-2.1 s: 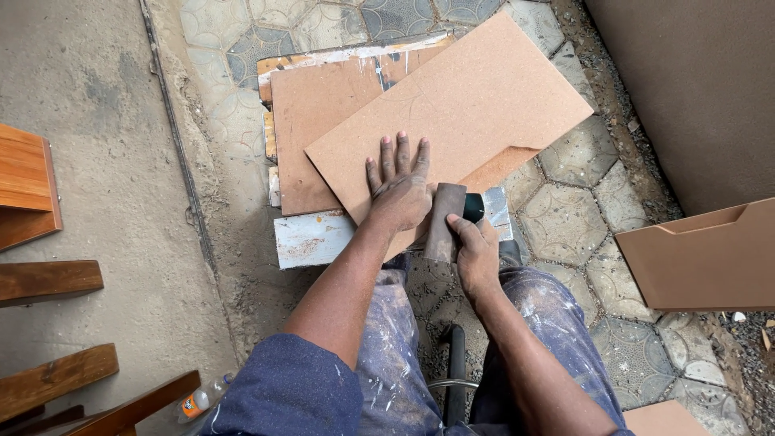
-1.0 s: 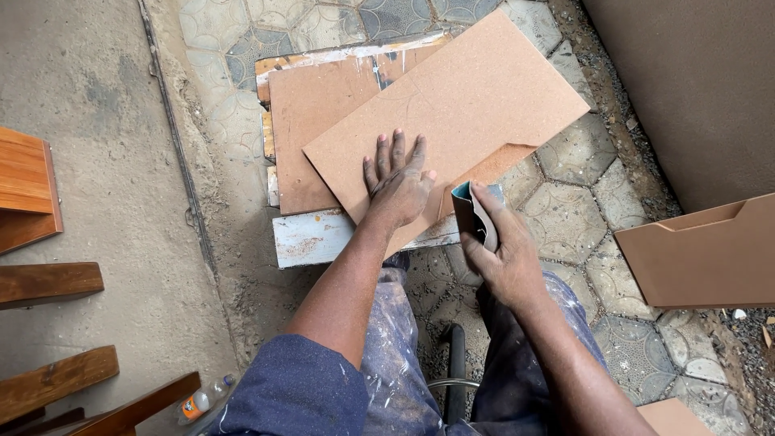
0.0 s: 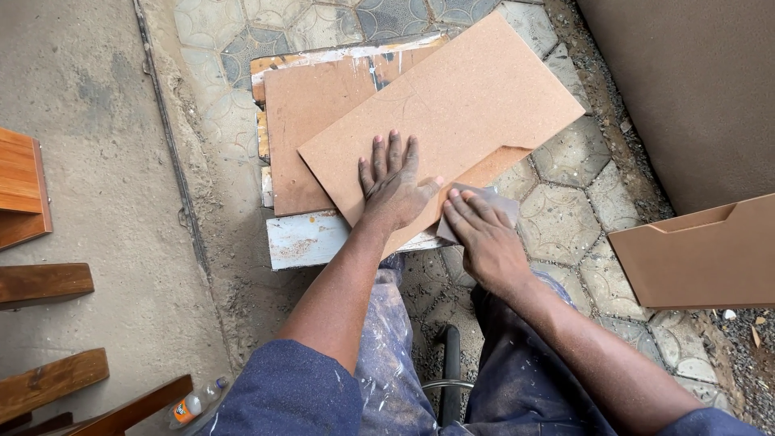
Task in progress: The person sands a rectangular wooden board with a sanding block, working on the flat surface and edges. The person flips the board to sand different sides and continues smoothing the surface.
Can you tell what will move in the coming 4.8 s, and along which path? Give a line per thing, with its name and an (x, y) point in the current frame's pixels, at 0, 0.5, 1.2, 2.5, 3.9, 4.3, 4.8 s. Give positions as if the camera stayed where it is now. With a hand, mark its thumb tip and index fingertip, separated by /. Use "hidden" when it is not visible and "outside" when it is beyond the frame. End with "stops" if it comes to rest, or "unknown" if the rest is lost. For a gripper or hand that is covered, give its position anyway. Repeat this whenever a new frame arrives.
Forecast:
folded gray-brown sandpaper with teal backing: (477, 212) (508, 183) (482, 206) (497, 191) (481, 217) (494, 203) (490, 203)
left hand: (439, 177)/(413, 141) (439, 188)/(414, 140) (434, 185)/(413, 143) (439, 195)/(415, 147) stops
right hand: (479, 240)/(443, 203) (511, 195)/(493, 166) (479, 219)/(446, 211) (490, 208)/(476, 197) (458, 189)/(498, 198) (475, 176)/(509, 176) (473, 176)/(513, 179)

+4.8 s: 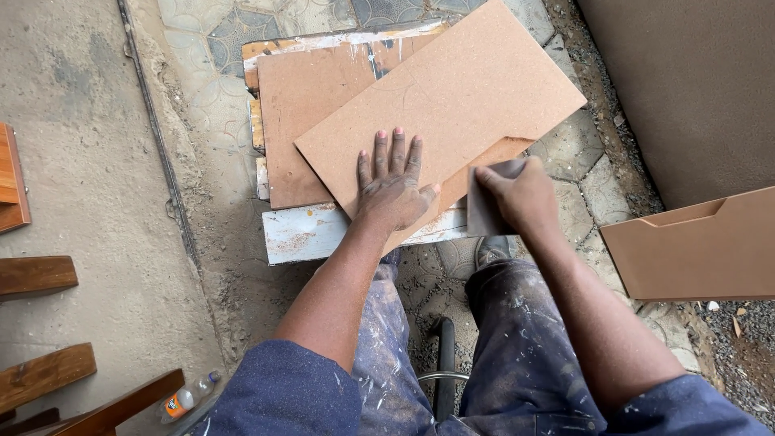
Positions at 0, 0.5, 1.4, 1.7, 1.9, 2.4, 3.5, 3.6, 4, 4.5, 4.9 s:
folded gray-brown sandpaper with teal backing: (492, 197) (455, 227) (492, 191) (464, 214) (461, 229) (503, 181) (467, 214) (484, 199) (456, 236) (458, 224) (466, 223)
right hand: (475, 170)/(515, 173) (448, 198)/(471, 206) (483, 159)/(512, 170) (452, 183)/(479, 194) (443, 198)/(472, 211) (502, 148)/(526, 163) (445, 188)/(474, 198) (466, 169)/(497, 180) (444, 203)/(471, 222) (448, 193)/(472, 210) (469, 211)/(490, 177)

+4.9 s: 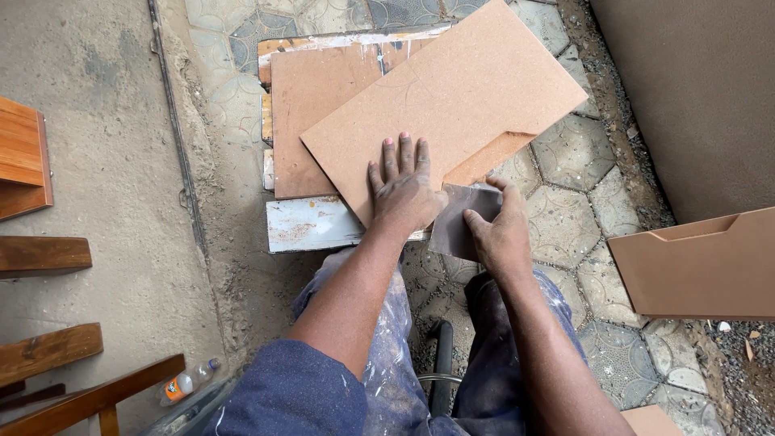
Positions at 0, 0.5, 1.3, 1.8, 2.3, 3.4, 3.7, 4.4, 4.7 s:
folded gray-brown sandpaper with teal backing: (464, 220) (444, 222) (457, 222) (451, 208) (455, 206) (463, 219) (459, 219) (485, 176) (472, 182)
left hand: (443, 193)/(421, 142) (423, 197)/(436, 158) (429, 182)/(422, 146) (426, 182)/(424, 144) (426, 182)/(425, 144) (424, 175)/(427, 139) (423, 175)/(426, 139) (423, 175)/(424, 141) (435, 168)/(423, 135)
right hand: (467, 209)/(489, 176) (424, 245)/(440, 188) (453, 229)/(438, 224) (443, 218)/(436, 218) (450, 212)/(436, 215) (472, 218)/(442, 220) (461, 222)/(440, 221) (476, 197)/(482, 151) (480, 212)/(464, 164)

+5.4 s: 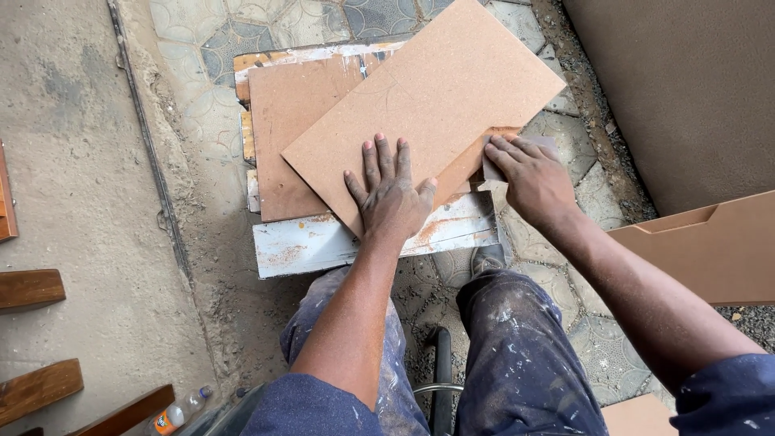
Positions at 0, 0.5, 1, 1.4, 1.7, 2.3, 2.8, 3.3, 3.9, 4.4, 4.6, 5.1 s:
light brown rectangular board with handle recess: (424, 117) (422, 117) (421, 119) (419, 118) (420, 119) (420, 119) (407, 147) stops
folded gray-brown sandpaper with teal backing: (516, 160) (479, 192) (486, 193) (519, 157) (499, 168) (520, 158) (495, 209) (443, 230) (485, 205) (506, 205) (488, 209) (497, 205)
left hand: (432, 179)/(401, 144) (437, 184)/(400, 145) (439, 206)/(401, 145) (430, 221)/(401, 147) (424, 224)/(403, 148) (418, 228)/(404, 149) (375, 235)/(384, 170) (437, 174)/(381, 134) (437, 179)/(382, 132) stops
right hand: (516, 172)/(487, 149) (484, 204)/(442, 188) (485, 210)/(449, 190) (516, 161)/(489, 140) (493, 181)/(462, 168) (516, 170)/(490, 144) (486, 231)/(465, 196) (437, 252)/(404, 231) (477, 212)/(455, 207) (487, 215)/(473, 204) (463, 218)/(455, 212) (503, 218)/(482, 185)

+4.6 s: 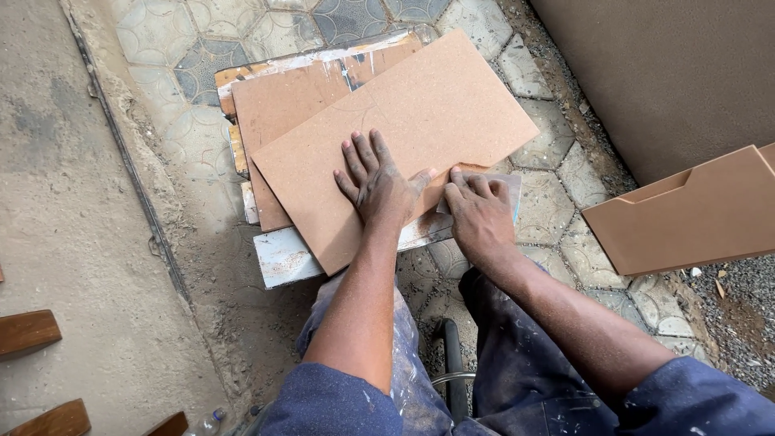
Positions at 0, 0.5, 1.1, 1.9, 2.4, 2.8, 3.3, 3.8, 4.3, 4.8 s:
folded gray-brown sandpaper with teal backing: (483, 195) (491, 189) (480, 205) (440, 220) (486, 186) (478, 194) (442, 221) (464, 197) (500, 160) (482, 184)
left hand: (433, 173)/(373, 132) (432, 172)/(373, 133) (430, 172)/(373, 134) (429, 174)/(374, 134) (433, 173)/(373, 134) (431, 174)/(373, 133) (428, 176)/(375, 136) (440, 198)/(441, 193) (449, 176)/(467, 186) (419, 182)/(434, 193)
right hand: (460, 206)/(451, 201) (498, 201)/(475, 172) (476, 215)/(457, 188) (422, 237)/(399, 236) (475, 196)/(454, 187) (464, 209)/(442, 196) (432, 241)/(403, 238) (452, 237)/(441, 225) (505, 166)/(492, 151) (482, 175)/(506, 147)

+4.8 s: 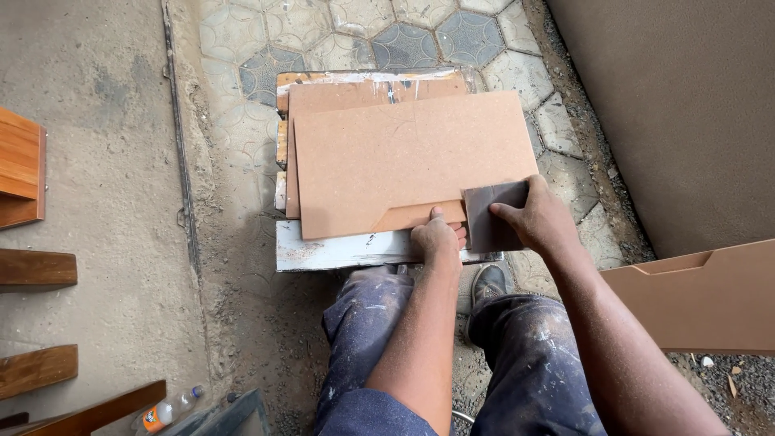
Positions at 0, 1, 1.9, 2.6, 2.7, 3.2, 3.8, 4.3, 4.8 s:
light brown rectangular board with handle recess: (414, 162) (371, 149) (391, 138) (411, 141) stops
folded gray-brown sandpaper with teal backing: (494, 217) (474, 221) (480, 209) (482, 190) (489, 201) (497, 199) (497, 208) (486, 200) (489, 206)
left hand: (436, 205)/(448, 218) (405, 180)/(405, 189) (429, 167)/(433, 182) (452, 187)/(447, 198) (452, 185)/(447, 198) (429, 163)/(439, 196) (441, 171)/(444, 194) stops
right hand: (496, 208)/(523, 188) (478, 208)/(477, 185) (450, 199)/(471, 178) (465, 201)/(473, 189) (473, 213)/(481, 199) (477, 210)/(488, 198) (479, 210)/(489, 200) (466, 196)/(480, 182) (469, 205)/(483, 191)

